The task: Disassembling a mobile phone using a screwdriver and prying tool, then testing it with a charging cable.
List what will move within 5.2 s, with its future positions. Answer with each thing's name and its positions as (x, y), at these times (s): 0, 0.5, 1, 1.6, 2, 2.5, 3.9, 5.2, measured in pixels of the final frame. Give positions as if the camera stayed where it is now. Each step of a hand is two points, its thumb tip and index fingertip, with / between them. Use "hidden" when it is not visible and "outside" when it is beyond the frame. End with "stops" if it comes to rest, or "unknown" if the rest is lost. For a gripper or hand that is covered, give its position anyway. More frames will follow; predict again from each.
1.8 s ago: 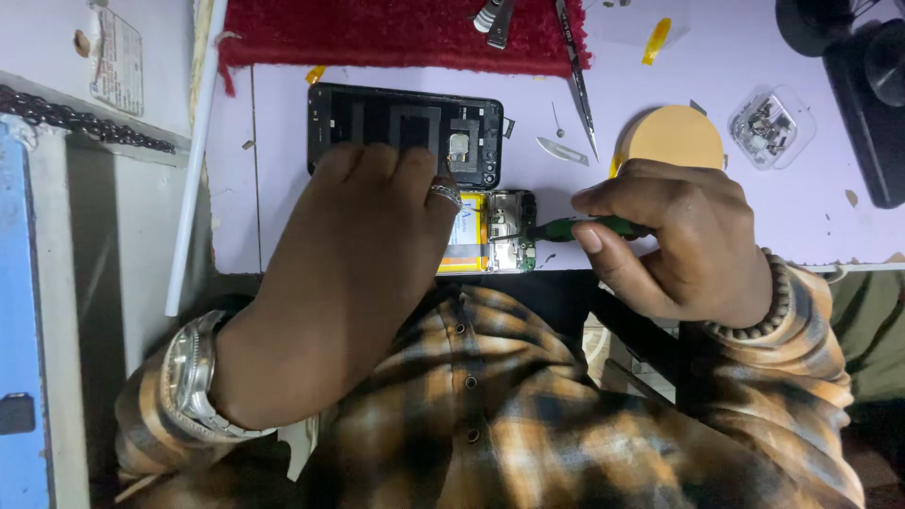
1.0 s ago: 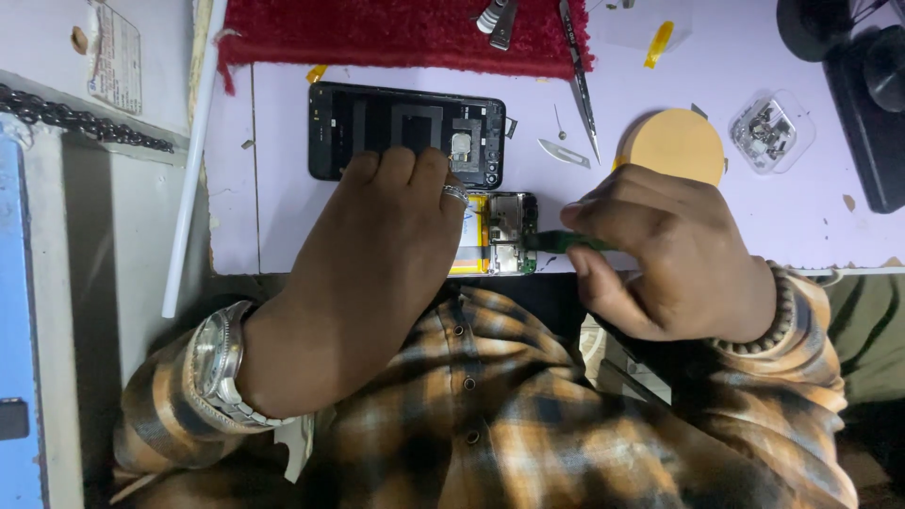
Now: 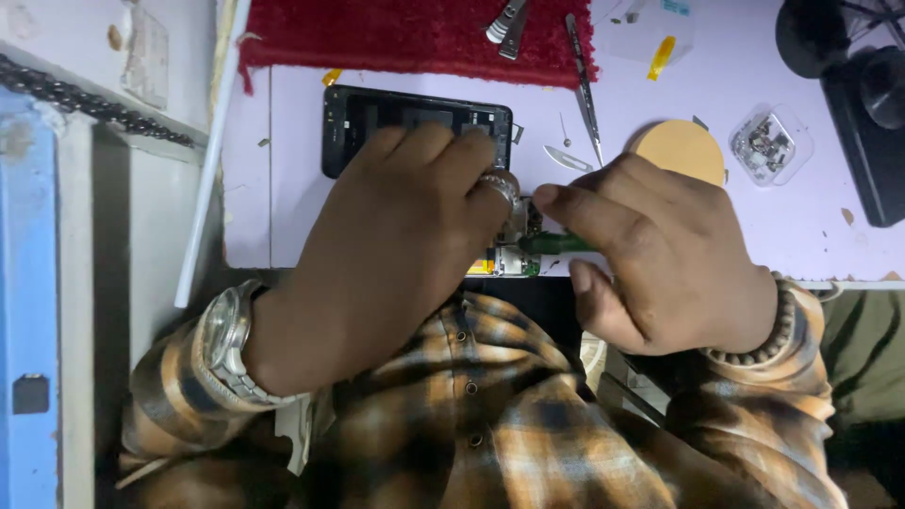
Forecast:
green and black screwdriver: (561, 243) (558, 246) (563, 244) (575, 235) (623, 214) (569, 267) (574, 257) (531, 274)
opened phone body with yellow battery: (481, 260) (481, 260) (481, 260) (463, 246) (464, 247) (432, 237) (452, 237) (464, 234)
left hand: (472, 208)/(467, 226) (395, 152)/(408, 170) (430, 186)/(424, 216) (473, 209)/(463, 221) (466, 210)/(445, 228) (371, 127)/(385, 164) (375, 223)/(390, 246) (408, 268)/(412, 281)
right hand: (576, 261)/(542, 201) (573, 259)/(547, 231) (551, 252)/(564, 223) (571, 240)/(563, 216) (661, 220)/(694, 189) (558, 267)/(545, 247) (554, 263)/(563, 224) (547, 295)/(519, 255)

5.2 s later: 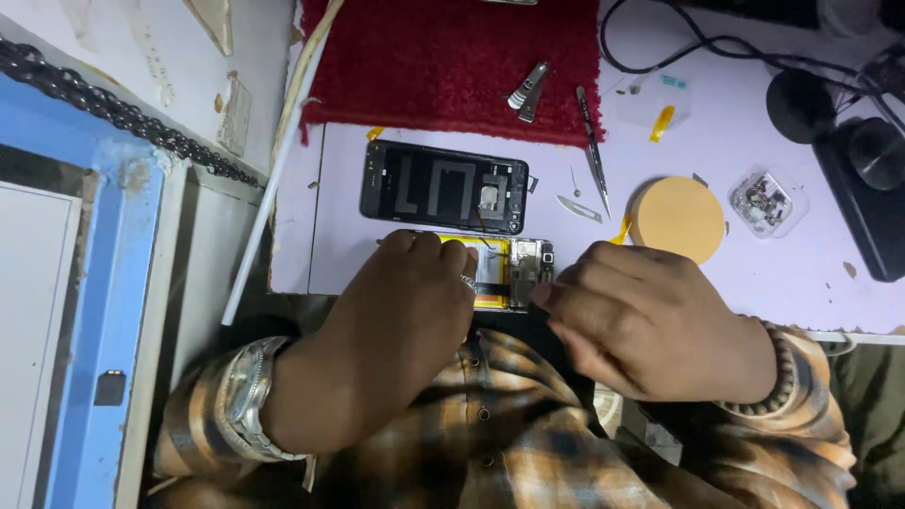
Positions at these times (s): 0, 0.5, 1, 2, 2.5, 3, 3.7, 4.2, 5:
green and black screwdriver: (544, 307) (540, 314) (560, 317) (605, 262) (663, 244) (708, 261) (731, 204) (644, 158) (597, 158)
opened phone body with yellow battery: (484, 271) (481, 270) (491, 269) (518, 284) (464, 272) (464, 272) (464, 272) (474, 264) (472, 268)
left hand: (432, 299)/(435, 312) (437, 303)/(434, 323) (432, 301)/(441, 324) (474, 280)/(492, 269) (446, 176)/(434, 203) (400, 186)/(420, 198) (431, 169)/(429, 204) (534, 324)/(528, 302) (510, 307)/(514, 302)
right hand: (558, 325)/(534, 289) (540, 341)/(555, 305) (567, 330)/(566, 302) (626, 275)/(637, 236) (708, 255)/(748, 216) (746, 263)/(772, 227) (826, 191)/(727, 186) (774, 111)/(655, 116) (613, 101)/(613, 80)

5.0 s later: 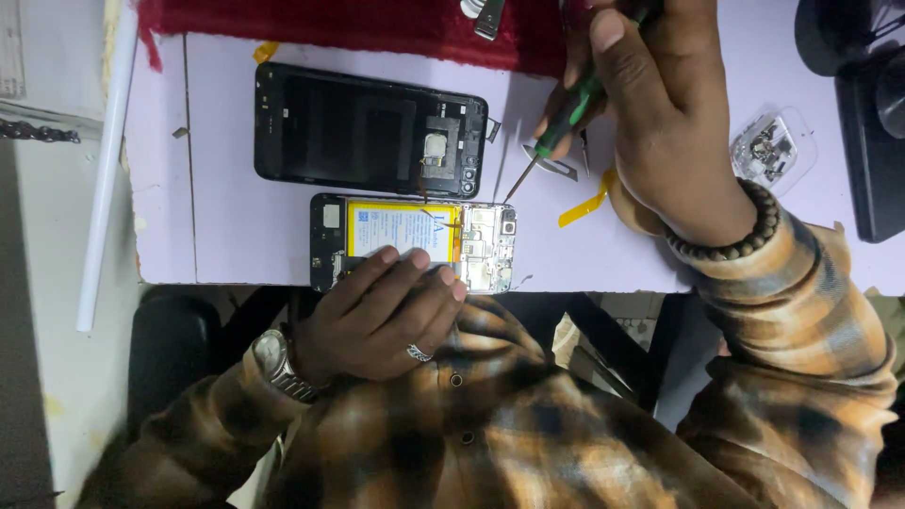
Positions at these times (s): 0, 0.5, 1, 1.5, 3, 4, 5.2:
green and black screwdriver: (573, 110) (568, 111) (608, 158) (588, 229) (706, 298) (643, 124) (641, 61)
steel scalpel blade: (554, 164) (554, 164) (554, 164) (554, 164) (554, 164) (544, 151) (563, 281)
right hand: (603, 24)/outside (594, 29)/(591, 13) (600, 55)/(596, 27) (557, 208)/(568, 198) (839, 299)/(744, 212) (531, 232)/(553, 169) (597, 291)/(598, 281)

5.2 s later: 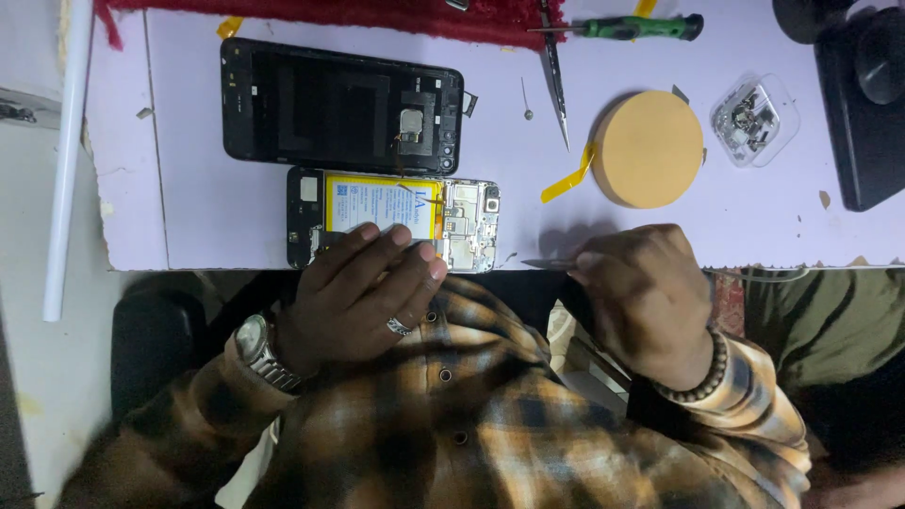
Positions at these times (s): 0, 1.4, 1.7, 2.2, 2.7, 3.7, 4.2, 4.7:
steel scalpel blade: (552, 264) (467, 182) stops
right hand: (584, 270)/(585, 259) (488, 190)/(487, 172) (472, 161)/(466, 156) (467, 161)/(460, 163) (455, 152)/(444, 158) (446, 178)/(436, 162) (452, 175)/(444, 164) (470, 160)/(471, 166)

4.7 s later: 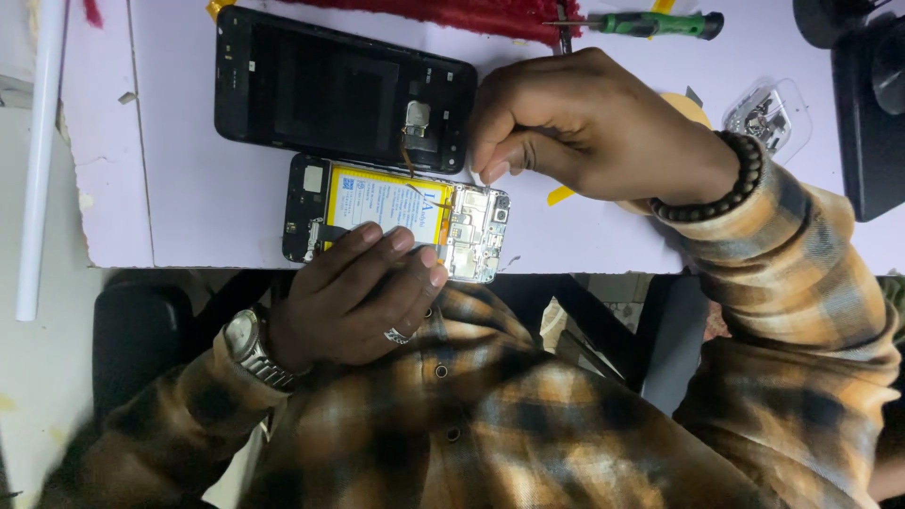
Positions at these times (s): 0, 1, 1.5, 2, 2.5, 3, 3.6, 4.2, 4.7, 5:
steel scalpel blade: (479, 180) (482, 190) (483, 195) (506, 206) (531, 218) (489, 175) (474, 183) (473, 183) (467, 192) (451, 222)
right hand: (479, 159)/(480, 166) (463, 176)/(455, 195) (462, 170)/(454, 175) (538, 72)/(527, 68) (532, 200)/(562, 172) (498, 158)/(486, 139) (479, 167)/(474, 152) (477, 166)/(475, 150) (473, 172)/(467, 159) (495, 271)/(476, 242)

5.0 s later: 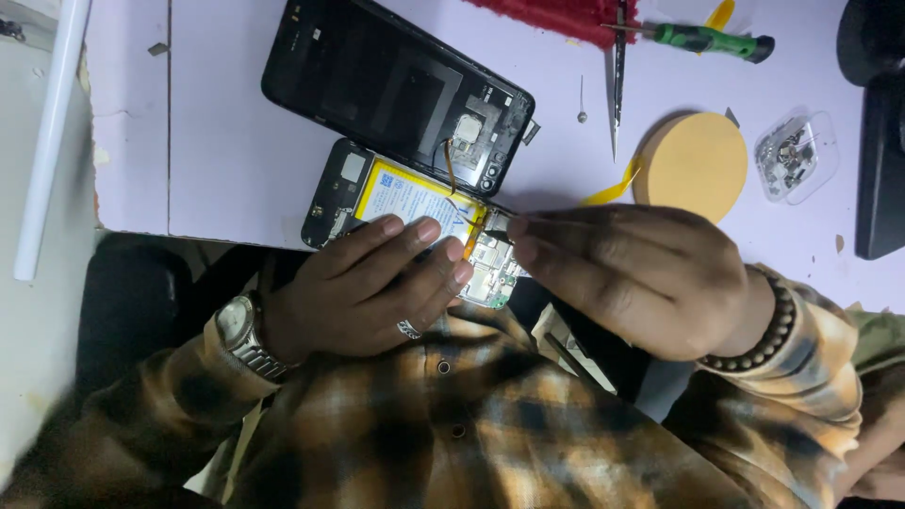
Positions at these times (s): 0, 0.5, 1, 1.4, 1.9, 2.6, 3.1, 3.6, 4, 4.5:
steel scalpel blade: (501, 223) (508, 239) (508, 238) (518, 229) (499, 183) (511, 190) (511, 187) (512, 182) (484, 190) (479, 196)
right hand: (541, 279)/(525, 247) (538, 272)/(530, 260) (536, 267)/(536, 261) (535, 263)/(541, 250) (515, 183)/(516, 168) (512, 177)/(510, 158) (513, 174)/(511, 161) (517, 162)/(514, 151) (486, 183)/(458, 159) (488, 185)/(453, 174)

